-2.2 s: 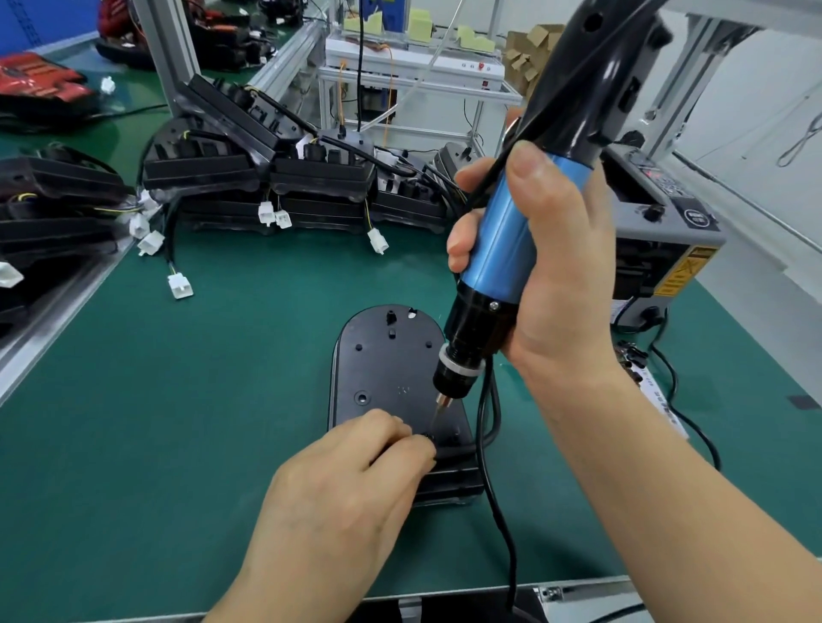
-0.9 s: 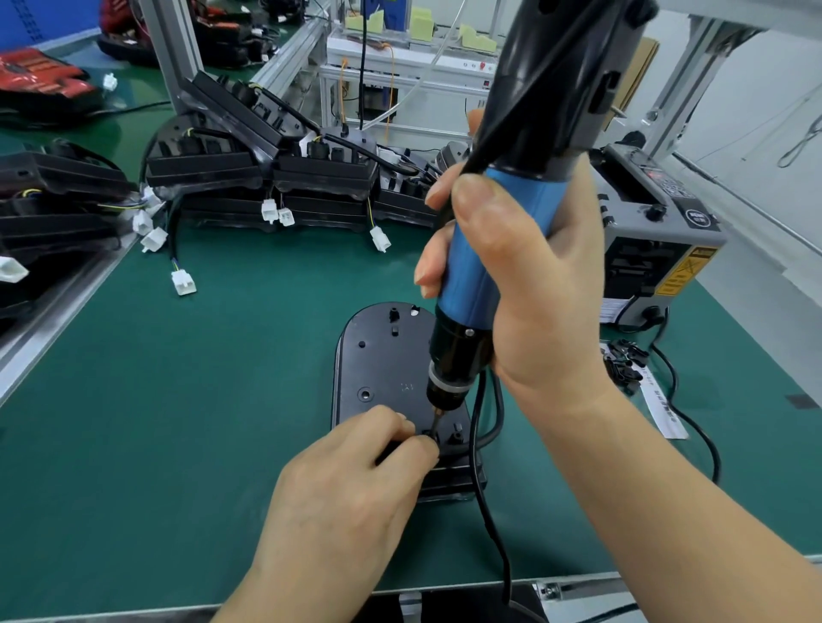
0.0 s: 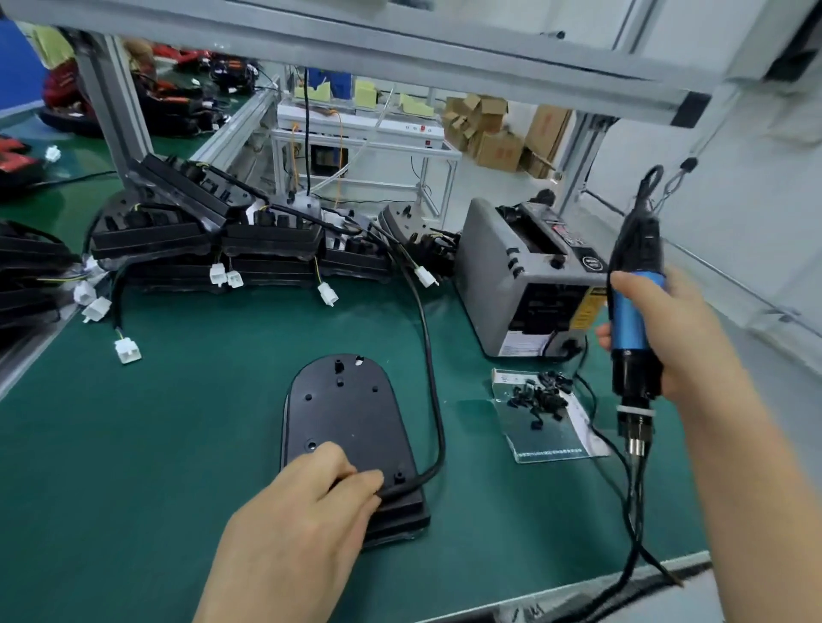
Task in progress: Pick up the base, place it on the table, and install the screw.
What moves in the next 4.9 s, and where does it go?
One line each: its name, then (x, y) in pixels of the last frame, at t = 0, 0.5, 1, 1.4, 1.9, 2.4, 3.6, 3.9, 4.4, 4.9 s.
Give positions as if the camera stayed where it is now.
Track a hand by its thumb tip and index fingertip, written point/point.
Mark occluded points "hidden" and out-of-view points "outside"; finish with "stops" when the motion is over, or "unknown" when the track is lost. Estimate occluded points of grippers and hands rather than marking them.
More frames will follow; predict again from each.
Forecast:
blue and black electric screwdriver: (636, 319) (616, 390) (611, 397) stops
black plastic base with cable: (351, 443) (354, 442) (351, 440) (351, 443) (350, 450) (351, 447) (341, 457) stops
left hand: (374, 492)/(381, 487) (378, 493)/(384, 486) (375, 489)/(382, 485) (375, 492)/(382, 485) (374, 496)/(381, 486) (376, 511)/(383, 499) (295, 462)/(291, 399) (295, 462)/(291, 400) (297, 462)/(290, 401) (301, 470)/(297, 428)
right hand: (609, 276)/(617, 280) (581, 359)/(617, 363) (575, 363)/(624, 353) (576, 317)/(571, 324) (553, 305)/(558, 310) (553, 307)/(563, 312) (312, 429)/(325, 436) (311, 431)/(322, 437) (314, 427)/(327, 442) (315, 428)/(329, 440)

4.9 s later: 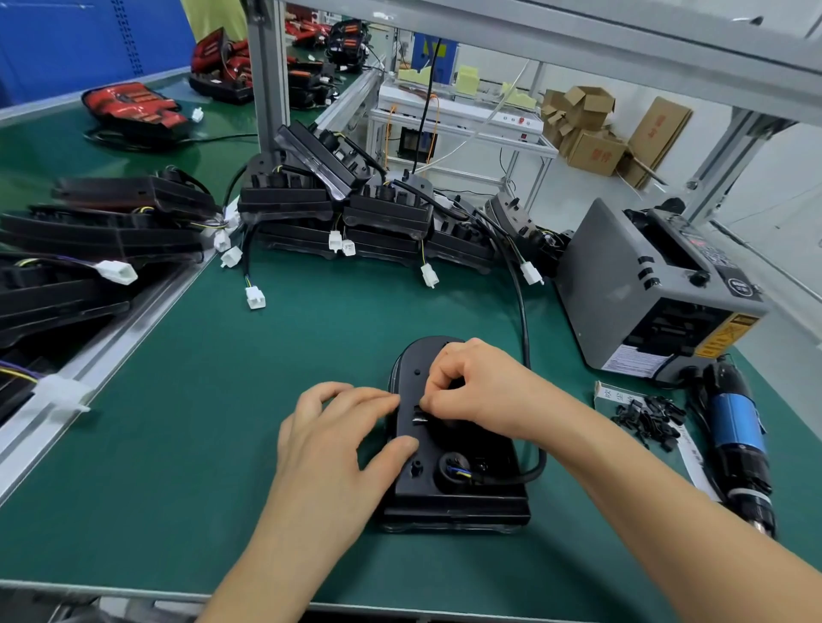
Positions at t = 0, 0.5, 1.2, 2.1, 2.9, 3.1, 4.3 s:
left hand: (420, 441)/(410, 399) (417, 437)/(408, 390) (410, 440)/(413, 425) (354, 464)/(415, 412) (381, 445)/(428, 421) (394, 302)/(341, 230) (398, 391)/(396, 439)
right hand: (424, 403)/(436, 417) (416, 403)/(431, 411) (418, 405)/(431, 417) (475, 393)/(452, 379) (549, 325)/(548, 300) (565, 327)/(555, 310) (480, 378)/(486, 368)

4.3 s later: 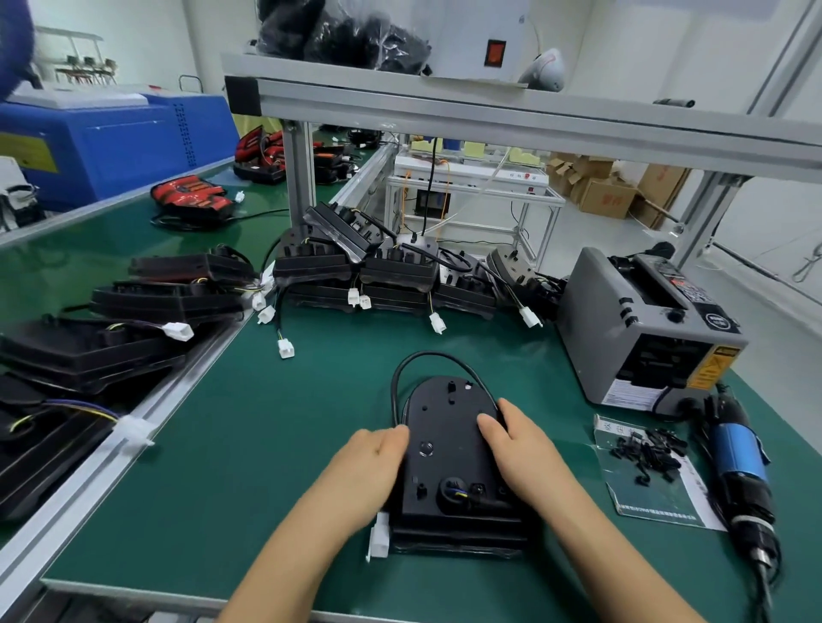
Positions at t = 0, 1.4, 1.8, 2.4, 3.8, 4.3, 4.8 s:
black plastic base with cable: (453, 465) (358, 355) (97, 274) outside (84, 333) stops
left hand: (404, 423)/(404, 465) (361, 403)/(334, 369) (150, 322)/(85, 317) outside (191, 354)/(223, 337) (361, 241)/(341, 234) (337, 197)/(316, 213)
right hand: (481, 412)/(488, 404) (444, 338)/(426, 335) (419, 393)/(413, 374) (424, 394)/(418, 372) (422, 402)/(422, 374) (427, 405)/(420, 383) (424, 405)/(411, 394)

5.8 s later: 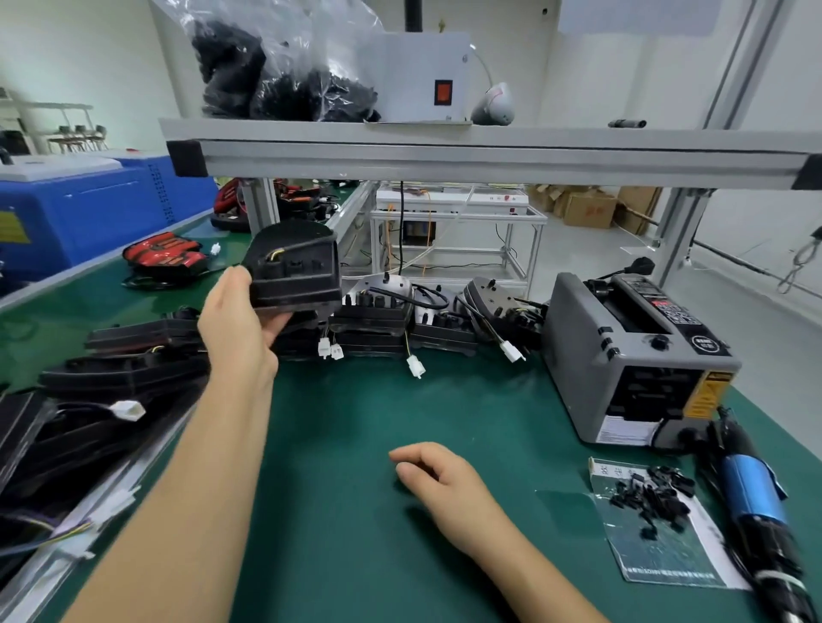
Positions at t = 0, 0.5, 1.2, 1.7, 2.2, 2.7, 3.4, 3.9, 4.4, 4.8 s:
black plastic base with cable: (293, 267) (374, 392) (418, 468) (433, 465) (468, 497) (464, 520) (465, 526) (467, 530) (476, 536) (475, 537)
left hand: (249, 275)/(254, 269) (326, 422)/(303, 387) (288, 328)/(283, 307) (269, 271)/(269, 252) (370, 394)/(364, 436) (328, 422)/(311, 423) (502, 574)/(510, 549) (477, 567)/(492, 577) (490, 590)/(508, 586) (490, 583)/(507, 582)
right hand: (399, 465)/(386, 460) (413, 345)/(387, 368) (425, 427)/(412, 412) (443, 430)/(432, 418) (480, 463)/(474, 467) (490, 465)/(484, 469) (512, 500)/(522, 472) (527, 511)/(532, 480) (662, 466)/(632, 453) (652, 473)/(633, 471)

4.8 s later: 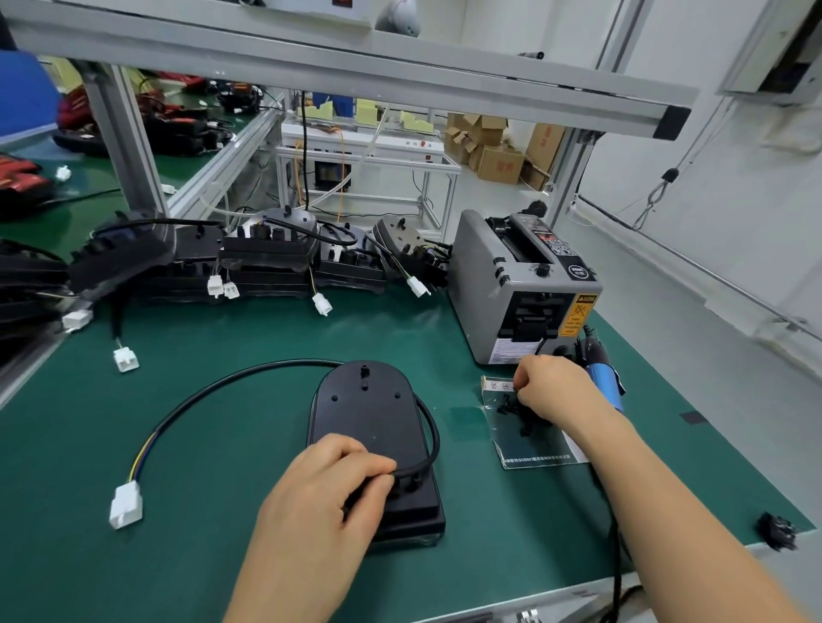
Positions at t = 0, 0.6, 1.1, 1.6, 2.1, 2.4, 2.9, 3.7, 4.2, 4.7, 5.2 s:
small black cable clip: hidden hidden hidden (508, 381) (409, 431) (397, 437) (397, 477) (392, 472) (394, 471) (396, 465) (397, 462)
left hand: (386, 485)/(401, 481) (388, 481)/(402, 477) (389, 480)/(403, 476) (390, 478)/(403, 474) (388, 454)/(404, 420) (384, 460)/(388, 438) (385, 501)/(384, 469) (379, 491)/(383, 488) (396, 479)/(395, 461) (396, 468)/(404, 455) (397, 473)/(401, 482)
right hand: (531, 385)/(517, 385) (526, 386)/(518, 383) (527, 385)/(522, 390) (510, 374)/(508, 377) (414, 442)/(405, 436) (400, 439)/(394, 436) (398, 482)/(390, 467) (391, 471)/(403, 460) (393, 474)/(398, 468) (401, 468)/(403, 467) (396, 467)/(400, 467)

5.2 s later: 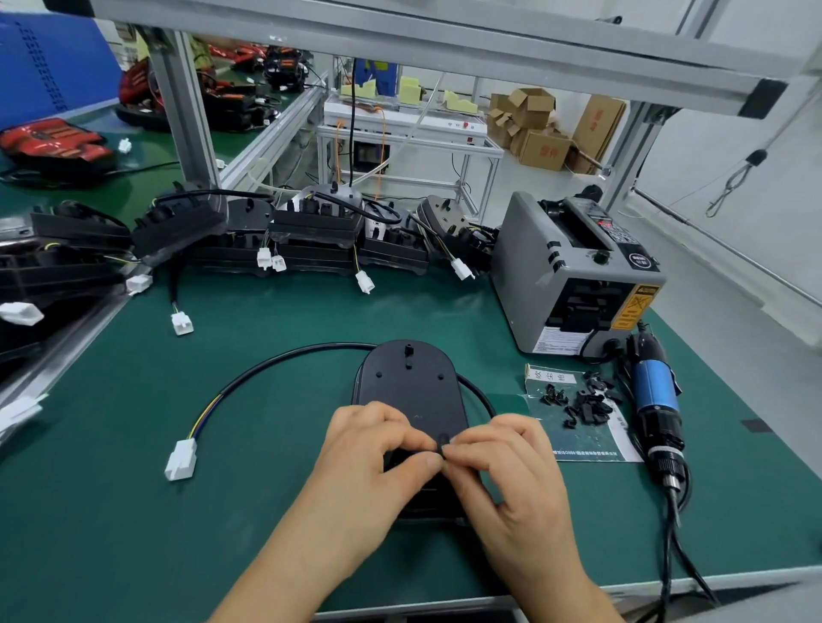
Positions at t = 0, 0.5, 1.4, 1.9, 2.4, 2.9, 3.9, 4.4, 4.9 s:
small black cable clip: (443, 442) (441, 446) (443, 447) (445, 446) (443, 448) (437, 462) hidden hidden hidden
left hand: (443, 452)/(448, 461) (442, 459)/(446, 465) (441, 455)/(445, 469) (440, 456)/(446, 466) (441, 457)/(448, 469) (421, 466)/(424, 463) (418, 474)/(423, 459) (426, 473)/(444, 466) (445, 474)/(438, 471)
right hand: (443, 446)/(445, 447) (442, 453)/(438, 452) (566, 407)/(565, 412) (454, 449)/(462, 448) (445, 440)/(446, 446) (438, 447)/(447, 455) (422, 456)/(434, 453) (424, 456)/(439, 448) (421, 453)/(432, 446)

